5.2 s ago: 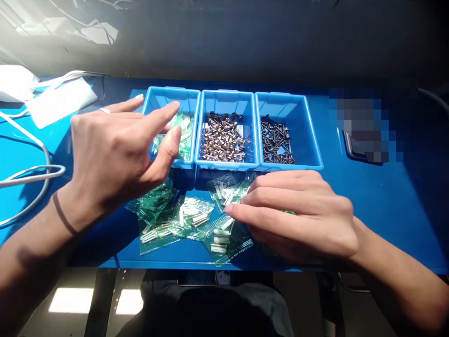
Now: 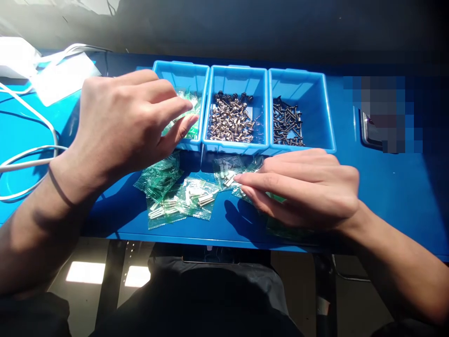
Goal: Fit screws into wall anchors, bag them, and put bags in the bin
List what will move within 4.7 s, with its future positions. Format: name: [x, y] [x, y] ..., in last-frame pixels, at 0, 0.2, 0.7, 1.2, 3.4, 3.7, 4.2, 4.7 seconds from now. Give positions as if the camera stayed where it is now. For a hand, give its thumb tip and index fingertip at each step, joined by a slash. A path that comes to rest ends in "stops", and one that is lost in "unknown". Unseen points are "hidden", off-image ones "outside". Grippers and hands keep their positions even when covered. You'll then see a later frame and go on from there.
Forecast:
green bag of screws and anchors: [279, 200] [279, 200] [279, 200] [276, 214] [256, 142] [256, 154] [172, 88] [191, 99]
left hand: [187, 130]/[183, 114] [192, 136]/[186, 132] [194, 137]/[182, 136] [202, 153]/[220, 125] unknown
right hand: [246, 187]/[241, 182] [247, 188]/[242, 182] [285, 217]/[262, 196] [274, 208]/[256, 205] [282, 174]/[265, 159] [267, 164]/[271, 175] [279, 165]/[269, 146] [259, 181]/[243, 176]

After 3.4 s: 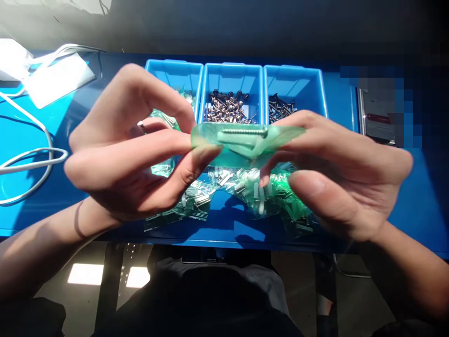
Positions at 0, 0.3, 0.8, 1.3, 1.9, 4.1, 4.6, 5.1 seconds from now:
green bag of screws and anchors: [246, 141] [248, 154] [164, 87] [183, 98] [183, 98] [183, 98] [183, 98] hidden
green bag of screws and anchors: [196, 200] [196, 200] [196, 200] [196, 200] [196, 200] [238, 175] [241, 162] [175, 67]
right hand: [276, 174]/[256, 158] [261, 164]/[265, 174] [273, 164]/[261, 145] [254, 181]/[237, 176] [220, 245]/[197, 220] [253, 172]/[246, 168] [268, 158]/[278, 124] [293, 153]/[277, 125]

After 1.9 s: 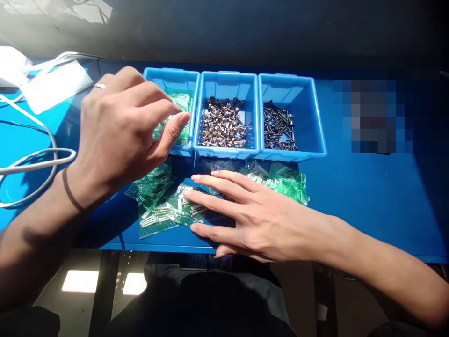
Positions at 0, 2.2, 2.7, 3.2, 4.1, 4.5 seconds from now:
green bag of screws and anchors: [189, 203] [231, 183] [233, 172] [170, 77] [174, 103] [174, 103]
left hand: [185, 124]/[176, 118] [193, 186]/[236, 158] [194, 191]/[239, 148] [138, 78]/[136, 49] [180, 134]/[189, 119] [183, 138]/[185, 130]
right hand: [216, 252]/[193, 226] [246, 180]/[239, 176] [260, 166]/[268, 134] [284, 162]/[267, 135] [247, 189]/[229, 185] [235, 203]/[222, 196]

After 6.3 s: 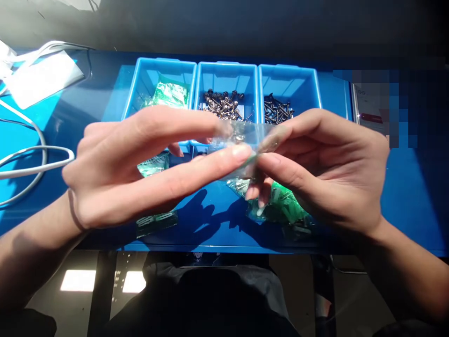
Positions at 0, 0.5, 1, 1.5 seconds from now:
green bag of screws and anchors: [239, 148] [152, 59] [175, 96] [175, 96]
green bag of screws and anchors: [242, 187] [242, 187] [242, 187] [249, 195]
right hand: [261, 158]/[264, 158] [277, 148]/[262, 147] [251, 176]/[239, 173] [234, 201]/[228, 193]

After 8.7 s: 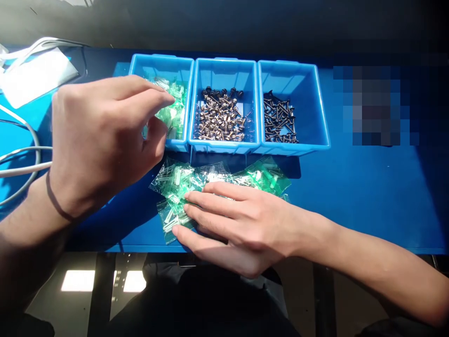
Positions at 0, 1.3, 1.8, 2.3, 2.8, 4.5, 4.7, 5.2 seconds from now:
green bag of screws and anchors: [185, 184] [216, 144] [224, 127] [186, 102] [166, 88] [166, 88] [166, 88] hidden
green bag of screws and anchors: [173, 218] [173, 218] [173, 218] [173, 218] [173, 218] [220, 163] [215, 155] [221, 143]
left hand: [163, 120]/[176, 103] [184, 148]/[229, 87] unknown
right hand: [198, 241]/[175, 229] [250, 169]/[240, 114] [261, 147]/[254, 140] [262, 154]/[256, 114] [209, 209]/[198, 201] [249, 146]/[237, 135] [225, 184]/[224, 152] [241, 162]/[262, 117]

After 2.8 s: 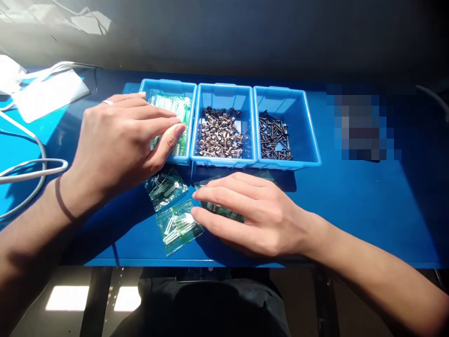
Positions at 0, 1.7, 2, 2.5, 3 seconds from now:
green bag of screws and anchors: [179, 227] [220, 184] [215, 174] [220, 167] [163, 98]
left hand: [180, 133]/[179, 130] [196, 182]/[188, 97] [187, 146]/[172, 81] [191, 163]/[169, 126] [143, 87]/[150, 90]
right hand: [209, 222]/[199, 215] [246, 167]/[235, 157] [225, 201]/[223, 171] [239, 182]/[256, 145] [247, 183]/[238, 170]

